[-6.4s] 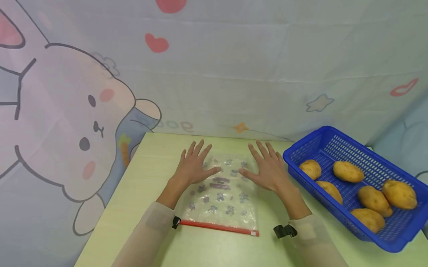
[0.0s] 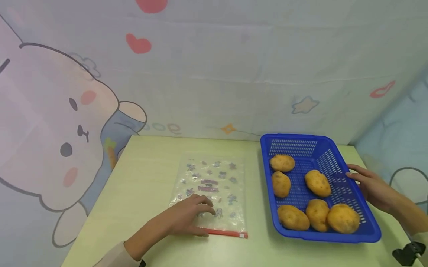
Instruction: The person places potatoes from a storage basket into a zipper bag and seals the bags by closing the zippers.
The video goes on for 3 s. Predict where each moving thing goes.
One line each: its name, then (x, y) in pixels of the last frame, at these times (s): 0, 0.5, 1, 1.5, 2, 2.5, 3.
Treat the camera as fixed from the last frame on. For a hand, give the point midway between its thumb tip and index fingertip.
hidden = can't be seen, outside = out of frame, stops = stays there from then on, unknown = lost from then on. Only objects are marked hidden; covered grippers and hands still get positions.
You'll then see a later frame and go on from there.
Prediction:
clear zipper bag with red seal: (210, 195) (210, 195) (210, 194) (219, 190) (235, 182) (238, 177) hidden
left hand: (211, 219) (204, 222) (206, 215) (227, 194) (256, 173) (263, 168) unknown

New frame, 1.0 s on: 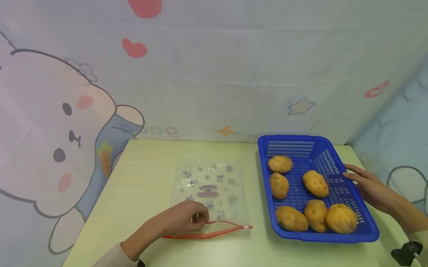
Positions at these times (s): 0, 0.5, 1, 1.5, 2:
clear zipper bag with red seal: (209, 197) (217, 192) (233, 184) (236, 179) hidden
left hand: (204, 218) (225, 196) (254, 174) (261, 170) unknown

